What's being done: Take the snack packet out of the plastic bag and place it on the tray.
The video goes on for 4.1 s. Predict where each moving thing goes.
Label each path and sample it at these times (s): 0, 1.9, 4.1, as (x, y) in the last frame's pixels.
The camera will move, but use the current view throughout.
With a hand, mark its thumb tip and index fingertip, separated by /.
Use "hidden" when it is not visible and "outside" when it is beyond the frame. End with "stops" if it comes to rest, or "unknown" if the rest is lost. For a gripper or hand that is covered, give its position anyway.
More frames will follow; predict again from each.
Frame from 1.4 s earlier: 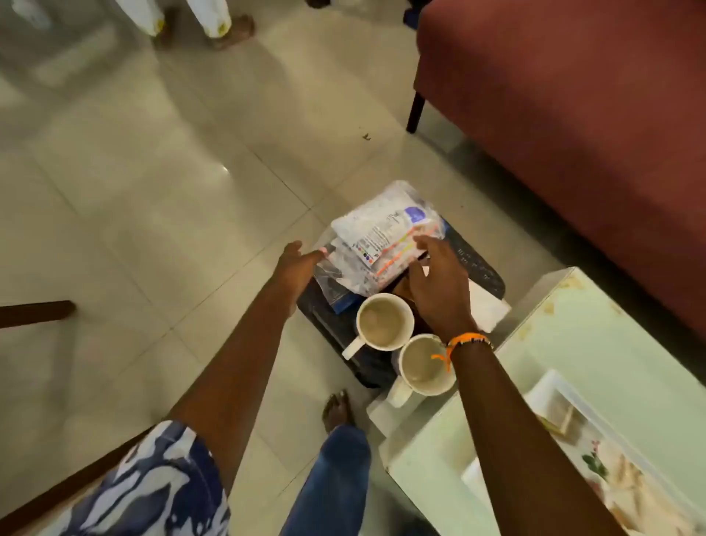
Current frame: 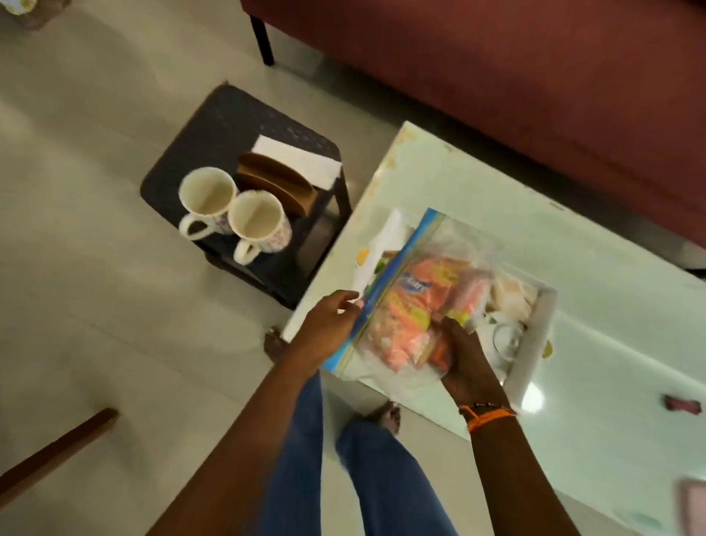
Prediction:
clear zip bag with blue seal: (414, 304) (433, 338) (449, 358)
left hand: (362, 303)/(361, 294) (436, 351)/(431, 364) (506, 348)/(508, 322)
right hand: (432, 317)/(429, 296) (451, 334)/(438, 321) (537, 398)/(535, 395)

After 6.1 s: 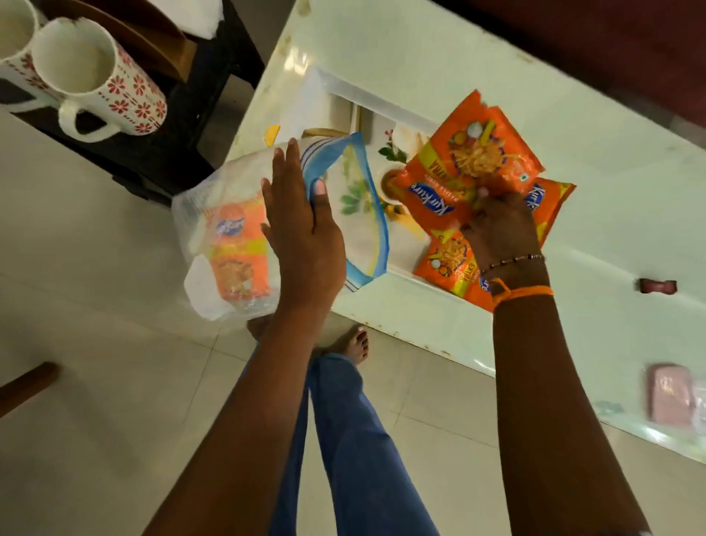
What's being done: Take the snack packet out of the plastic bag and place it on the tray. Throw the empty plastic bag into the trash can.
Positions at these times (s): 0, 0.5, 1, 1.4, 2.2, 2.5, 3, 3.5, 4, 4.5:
clear zip bag with blue seal: (276, 227) (274, 233) (246, 252) (252, 250) (276, 243) (291, 222) (348, 210) (417, 253) (555, 380) outside
orange Kurkure snack packet: (466, 164) (450, 153) (433, 142) stops
orange Kurkure snack packet: (237, 250) (233, 249) (245, 245) (252, 242) (403, 235) (402, 239) (406, 228) stops
left hand: (312, 182)/(287, 141) (323, 211)/(298, 164) (296, 259)/(273, 211) (312, 249)/(291, 205) (296, 225)/(292, 187) (265, 219)/(265, 153) (363, 189)/(314, 125) (394, 191)/(396, 175) (529, 339)/(552, 313) outside

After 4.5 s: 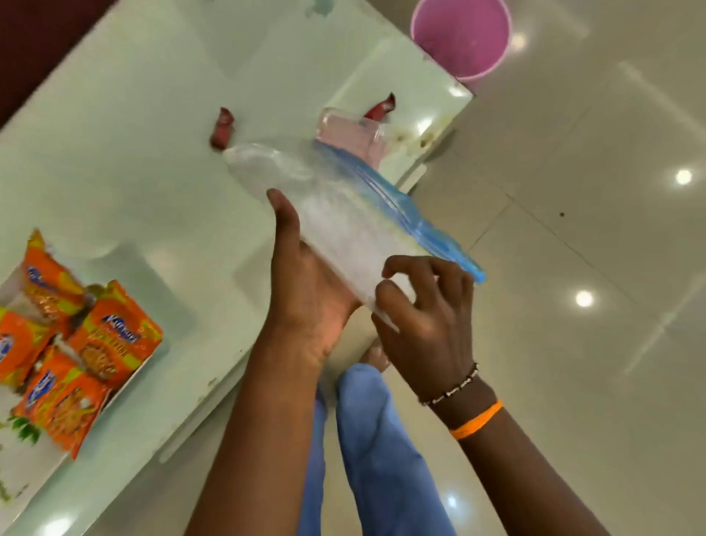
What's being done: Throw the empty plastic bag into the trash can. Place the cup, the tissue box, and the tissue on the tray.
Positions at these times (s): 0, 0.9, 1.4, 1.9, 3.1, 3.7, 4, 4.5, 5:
clear zip bag with blue seal: (347, 221) (482, 22) outside (454, 27) hidden hidden hidden hidden hidden
left hand: (284, 192)/(346, 188) (468, 25)/outside outside outside (72, 409)/(63, 401) outside outside outside outside
right hand: (393, 290)/(386, 293) (495, 1)/outside outside (475, 32)/(456, 17) (99, 355)/(74, 375) outside outside outside outside

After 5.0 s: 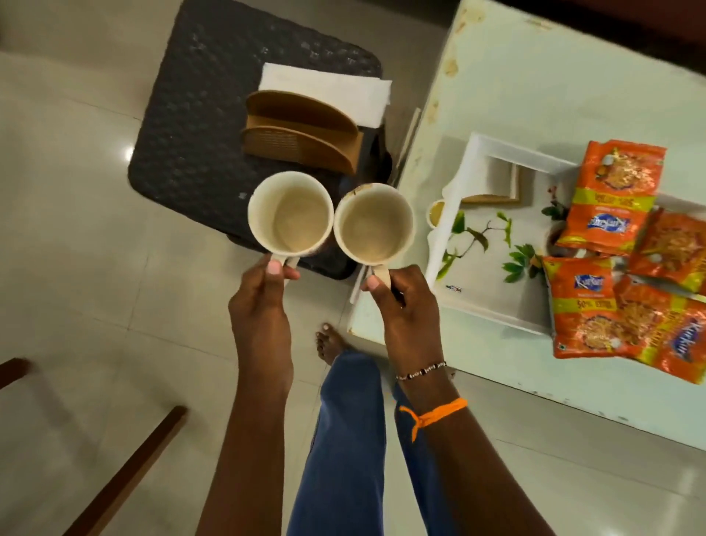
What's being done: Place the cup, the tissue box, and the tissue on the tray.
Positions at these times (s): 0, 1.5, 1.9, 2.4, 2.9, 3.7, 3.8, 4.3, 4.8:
white mug with red flowers: (290, 216) (486, 275) stops
white mug with red flowers: (374, 224) (553, 296) stops
brown wooden tissue holder: (303, 133) (303, 133) (296, 132) (317, 166) (490, 211) (500, 234) (492, 232) stops
folded white tissue: (327, 92) (327, 92) (327, 92) (327, 92) (327, 92) (327, 92) (327, 92) (316, 94) (416, 163)
left hand: (276, 261)/(298, 264) (403, 298)/(406, 290) (265, 199)/(259, 185) (256, 162)/(247, 140) (447, 215)/(454, 192) (451, 216)/(457, 211) (425, 204)/(433, 196) (303, 153)/(317, 140) (368, 152)/(343, 134)
right hand: (368, 276)/(365, 291) (478, 309)/(487, 310) (330, 158)/(341, 111) (336, 161)/(343, 124) (549, 233)/(560, 198) (528, 238)/(545, 206) (478, 219)/(493, 192) (353, 98)/(362, 111) (464, 176)/(480, 157)

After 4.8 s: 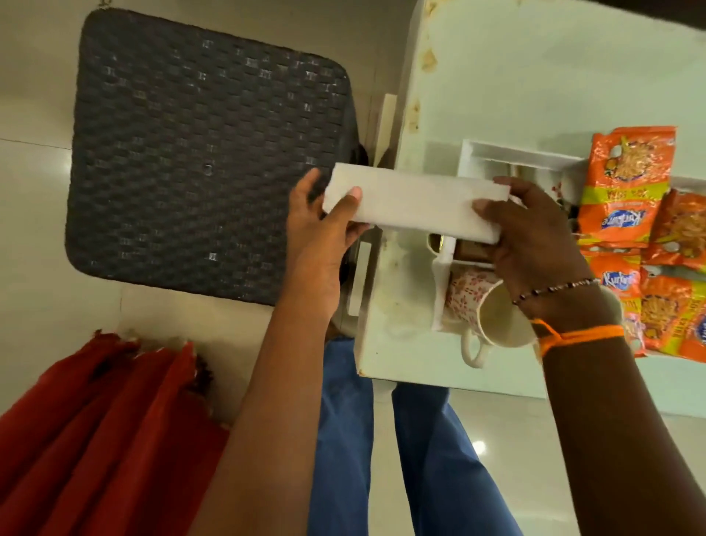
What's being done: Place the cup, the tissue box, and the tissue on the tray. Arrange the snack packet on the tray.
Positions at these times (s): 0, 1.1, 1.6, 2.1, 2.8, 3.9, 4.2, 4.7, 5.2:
orange Kurkure snack packet: (675, 318) (675, 318) (675, 318) (675, 318) (675, 318) (675, 318) (675, 318) (651, 305) (656, 301)
orange Kurkure snack packet: (625, 187) (625, 187) (625, 187) (627, 183) (660, 151) (647, 165) stops
orange Kurkure snack packet: (618, 293) (618, 293) (618, 293) (618, 293) (618, 293) (633, 336) (643, 341) stops
folded white tissue: (416, 202) (549, 257) (554, 249) stops
left hand: (355, 192)/(319, 168) (486, 251)/(487, 232) (478, 232)/(484, 195) (611, 203)/(594, 209) (633, 188)/(619, 163) (649, 398)/(602, 345) (666, 403)/(609, 344) outside/(696, 327) outside/(691, 331)
right hand: (471, 204)/(488, 182) (608, 276)/(609, 257) (636, 255)/(632, 228) (648, 220)/(646, 201) (659, 216)/(684, 182) (651, 358)/(651, 335) (674, 350)/(673, 330) outside outside

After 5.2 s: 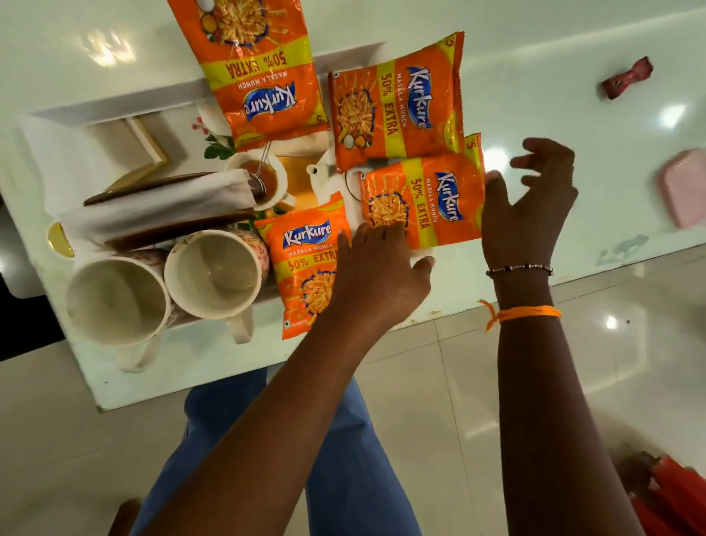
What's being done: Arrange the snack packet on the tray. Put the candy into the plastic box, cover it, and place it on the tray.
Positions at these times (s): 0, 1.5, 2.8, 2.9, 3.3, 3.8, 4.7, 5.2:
orange Kurkure snack packet: (425, 199) (572, 103) stops
white printed serving tray: (232, 186) (232, 186) (390, 91) (417, 76) (436, 65) (426, 64) stops
pink plastic lid: (686, 188) (686, 188) (686, 188) (686, 188) (686, 188) (686, 188) outside (697, 137)
left hand: (429, 251)/(405, 228) (270, 375)/(290, 381) (266, 235)/(261, 218) (295, 215)/(286, 192) (325, 203)/(321, 183) (411, 273)/(421, 256) outside/(694, 154) outside/(687, 114)
right hand: (493, 174)/(522, 146) (423, 264)/(433, 249) (544, 181)/(543, 167) (568, 165)/(567, 152) (583, 147)/(577, 138) (621, 188)/(621, 168) outside outside

